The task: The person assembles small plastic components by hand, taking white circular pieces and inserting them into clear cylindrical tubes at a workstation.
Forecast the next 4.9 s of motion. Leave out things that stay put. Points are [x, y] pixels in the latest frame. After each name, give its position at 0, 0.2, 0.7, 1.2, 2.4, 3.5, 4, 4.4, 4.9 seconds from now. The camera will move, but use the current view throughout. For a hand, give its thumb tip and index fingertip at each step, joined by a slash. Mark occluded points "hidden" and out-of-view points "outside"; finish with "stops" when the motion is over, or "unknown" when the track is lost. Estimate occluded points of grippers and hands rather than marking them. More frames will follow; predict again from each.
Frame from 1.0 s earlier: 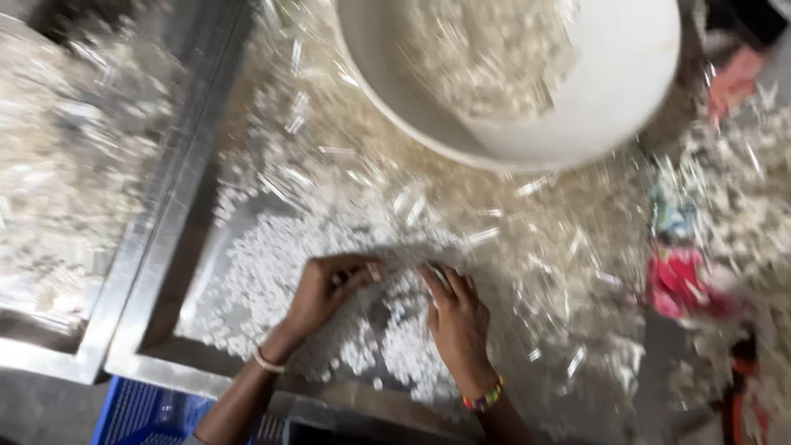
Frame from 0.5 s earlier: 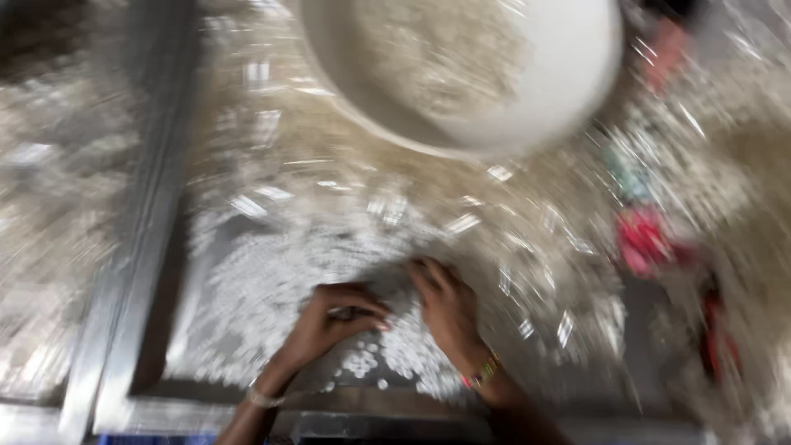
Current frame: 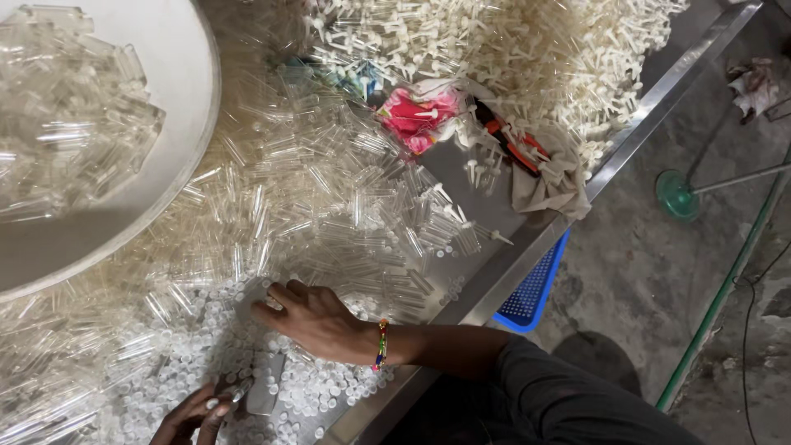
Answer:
small white circular plastic pieces: [222, 400] [229, 404] hidden hidden [93, 357] hidden [135, 334] [138, 335] [147, 336]
left hand: [219, 402]/[211, 389] [232, 413]/[235, 392] [241, 402]/[231, 388] [242, 402]/[230, 382] [110, 342]/[93, 335] [142, 318]/[129, 304] [144, 315]/[133, 300] [146, 314]/[136, 301] [159, 321]/[150, 307]
right hand: [300, 315]/[259, 304] [292, 320]/[257, 307] [249, 406]/[228, 393] [259, 399]/[241, 407] [156, 346]/[137, 350] [180, 341]/[157, 339] [181, 341]/[158, 339] [183, 342]/[161, 338] [192, 344]/[168, 341]

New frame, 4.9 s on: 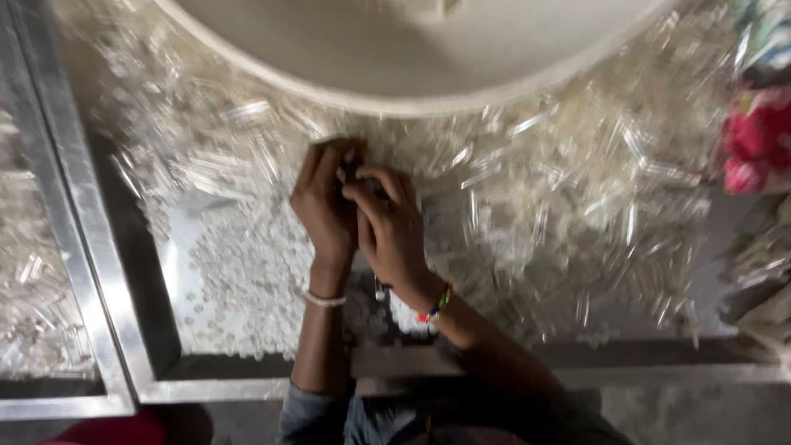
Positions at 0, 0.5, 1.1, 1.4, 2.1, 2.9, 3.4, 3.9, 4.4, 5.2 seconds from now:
left hand: [358, 166]/[361, 147] [360, 152]/[362, 138] [360, 151]/[361, 140] [361, 152]/[363, 140] [361, 150]/[363, 138] [362, 159]/[358, 143] [359, 153]/[360, 137] [351, 170]/[356, 142] [357, 180]/[358, 151] [355, 181]/[356, 152]

